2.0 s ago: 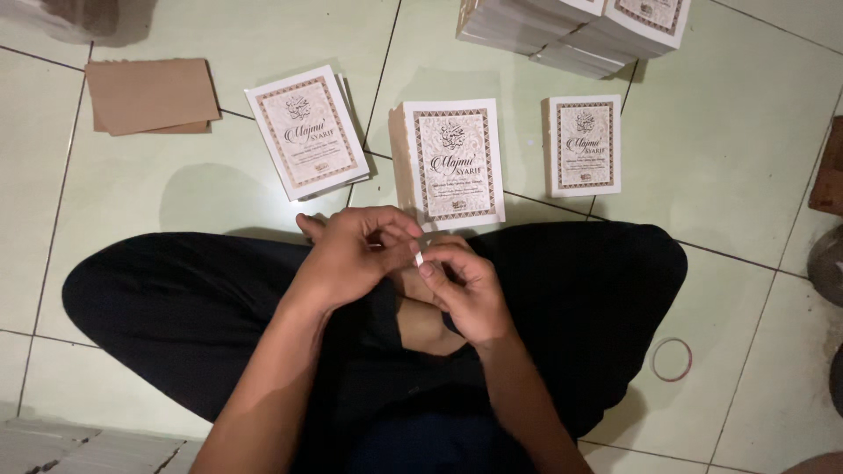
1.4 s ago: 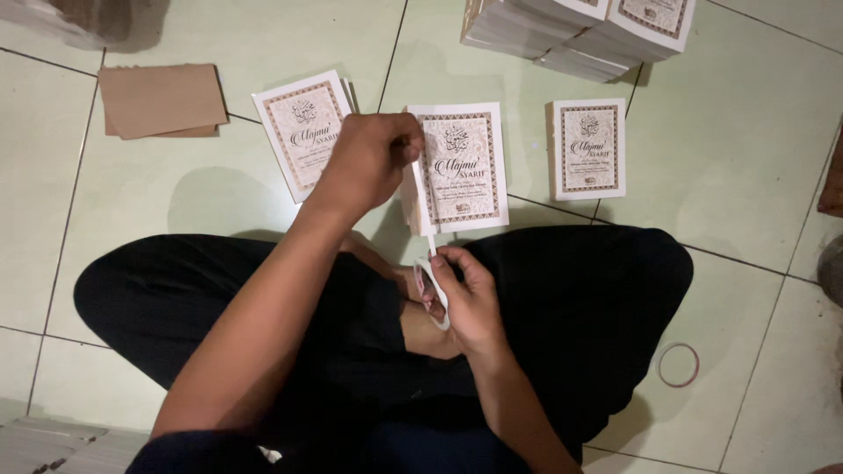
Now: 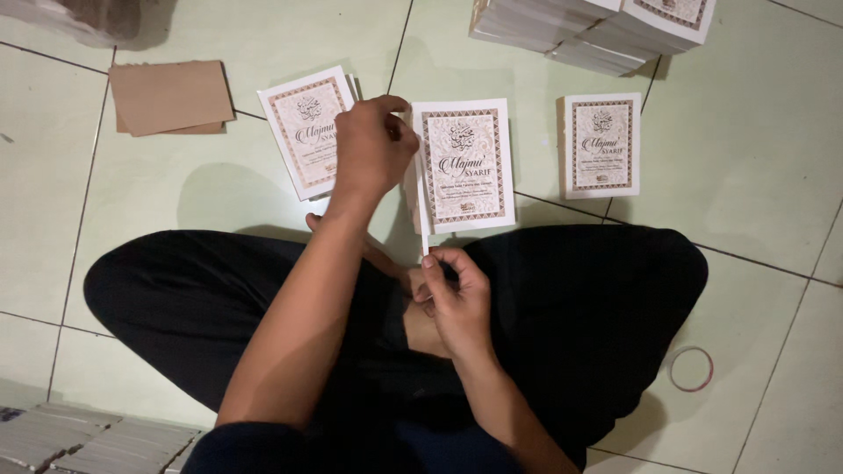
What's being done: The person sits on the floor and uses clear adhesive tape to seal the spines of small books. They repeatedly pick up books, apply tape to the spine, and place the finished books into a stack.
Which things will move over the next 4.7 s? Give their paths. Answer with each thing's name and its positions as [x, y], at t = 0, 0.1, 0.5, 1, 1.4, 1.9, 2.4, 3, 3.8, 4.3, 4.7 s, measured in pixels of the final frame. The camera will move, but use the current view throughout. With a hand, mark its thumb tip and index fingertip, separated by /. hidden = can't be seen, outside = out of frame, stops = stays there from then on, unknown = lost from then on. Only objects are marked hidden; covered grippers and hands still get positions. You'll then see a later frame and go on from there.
white tape roll: [429, 283] [432, 282] [437, 284] [435, 291] [445, 300] [445, 314] [425, 300] [423, 296] [423, 293] stops
left hand: [403, 133]/[407, 115] [400, 132]/[411, 119] [390, 168]/[407, 133] [382, 192]/[401, 193] [356, 149]/[374, 149] [419, 128]/[418, 128] [420, 108]/[418, 107] stops
right hand: [428, 262]/[426, 259] [431, 260]/[429, 256] [431, 259]/[429, 255] [425, 284]/[425, 289] [440, 283]/[439, 286] [437, 280]/[434, 281] [425, 258]/[429, 259] [427, 255]/[428, 254] [428, 244]/[425, 253] [428, 243]/[428, 251] [428, 242]/[417, 254]

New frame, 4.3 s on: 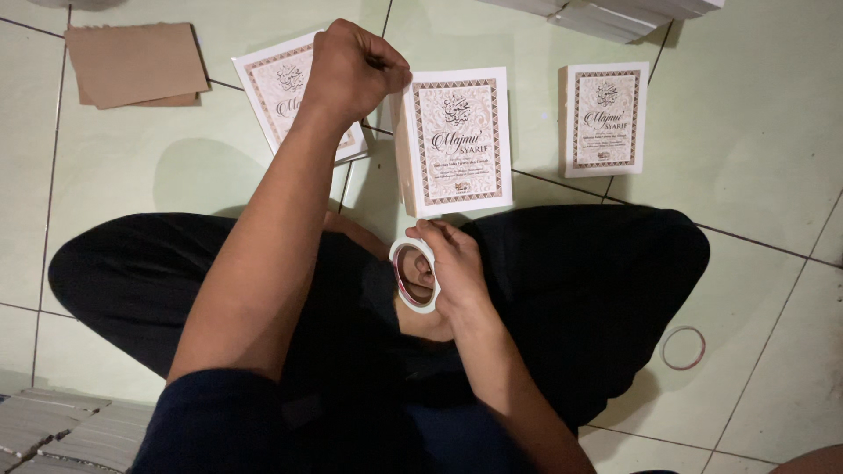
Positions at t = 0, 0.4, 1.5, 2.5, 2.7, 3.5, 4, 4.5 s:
white tape roll: [415, 274] [418, 272] [419, 273] [436, 283] [444, 281] [507, 230] [495, 235] [497, 239]
small Majmu Syarif book: [457, 141] [457, 141] [465, 139] [475, 134] [476, 134] [479, 133] [491, 140] [287, 104]
left hand: [404, 78]/[410, 73] [404, 76]/[410, 73] [396, 80]/[411, 81] [405, 83]/[401, 97] [424, 82]/[399, 86] [467, 147]/[417, 100] [456, 123]/[435, 90] [237, 94]/[231, 65]
right hand: [420, 222]/[419, 231] [420, 221]/[408, 234] [412, 224]/[412, 230] [446, 236]/[445, 244] [456, 237]/[453, 242] [556, 201]/[546, 203] [552, 201]/[543, 204] [555, 208]/[544, 210]

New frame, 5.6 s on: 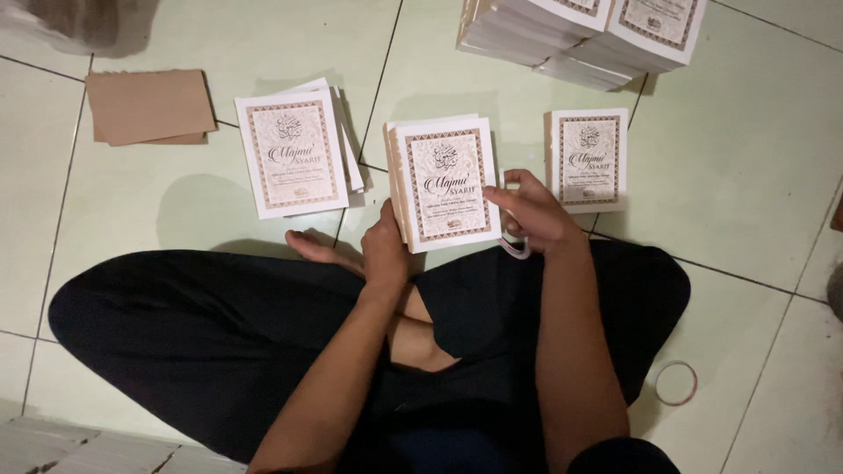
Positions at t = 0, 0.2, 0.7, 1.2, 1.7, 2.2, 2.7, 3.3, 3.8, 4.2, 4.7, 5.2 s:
white tape roll: [514, 237] [506, 219] [473, 243] [436, 278] [434, 280] [424, 273] [421, 271] [421, 268] [417, 265] [413, 273] [418, 274] [522, 239]
small Majmu Syarif book: [449, 184] [452, 156] [452, 148] [452, 148] [452, 148] [452, 148] [452, 148] [452, 148] [452, 148] [452, 148] [460, 150] [460, 144]
short stack of Majmu Syarif books: [443, 184] [445, 159] [447, 151] stops
left hand: [402, 237]/[389, 199] [409, 216]/[396, 181] [452, 239]/[460, 207] [427, 229]/[432, 232] [399, 97]/[404, 104] [395, 92]/[404, 99] [391, 88]/[402, 94] [387, 92]/[403, 98] [391, 93]/[403, 99] [392, 98]/[403, 107] [392, 102]/[408, 108] [420, 136]/[370, 105]
right hand: [489, 186]/[502, 179] [494, 167]/[509, 161] [480, 258]/[481, 240] [428, 262]/[434, 223] [436, 249]/[438, 239] [427, 237]/[425, 244] [425, 232]/[422, 236] [428, 231]/[424, 235] [424, 230]/[422, 237] [425, 228]/[421, 235] [418, 233]/[414, 237] [551, 206]/[542, 209]

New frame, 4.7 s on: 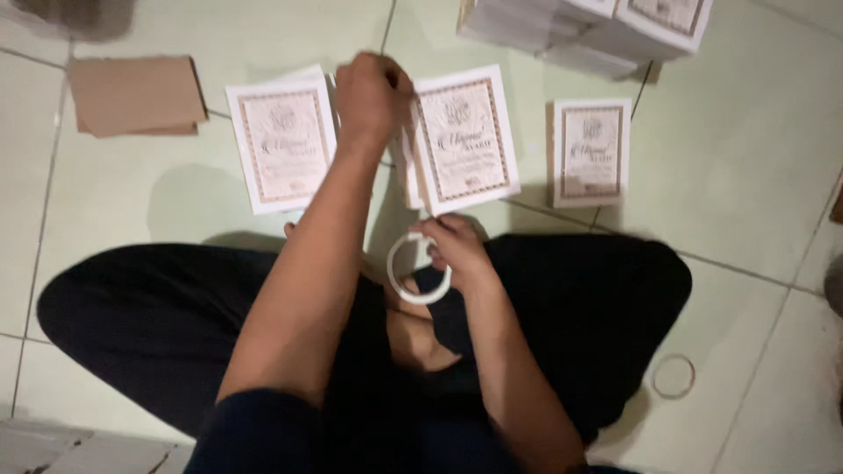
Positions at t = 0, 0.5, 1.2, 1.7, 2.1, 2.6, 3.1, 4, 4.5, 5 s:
white tape roll: [419, 267] [526, 232] [533, 227] [528, 233] [523, 229] [458, 246] [437, 264] [410, 259] [414, 258] [415, 255]
small Majmu Syarif book: [464, 140] [464, 134] [462, 135] [410, 150] [283, 122] [266, 123] stops
left hand: [393, 89]/[409, 96] [423, 125]/[371, 92] [440, 160]/[408, 140] [372, 163]/[346, 132] [249, 141]/[230, 120] [360, 201]/[347, 167] [405, 193]/[414, 195] [386, 72]/[400, 77] stops
right hand: [419, 226]/[415, 229] [557, 198]/[547, 201] [513, 225]/[524, 201] [516, 229]/[519, 211] [526, 211]/[526, 203] [451, 232]/[447, 224] [415, 230]/[420, 214] [409, 218]/[409, 225] [410, 215]/[415, 221] [416, 205]/[419, 219]

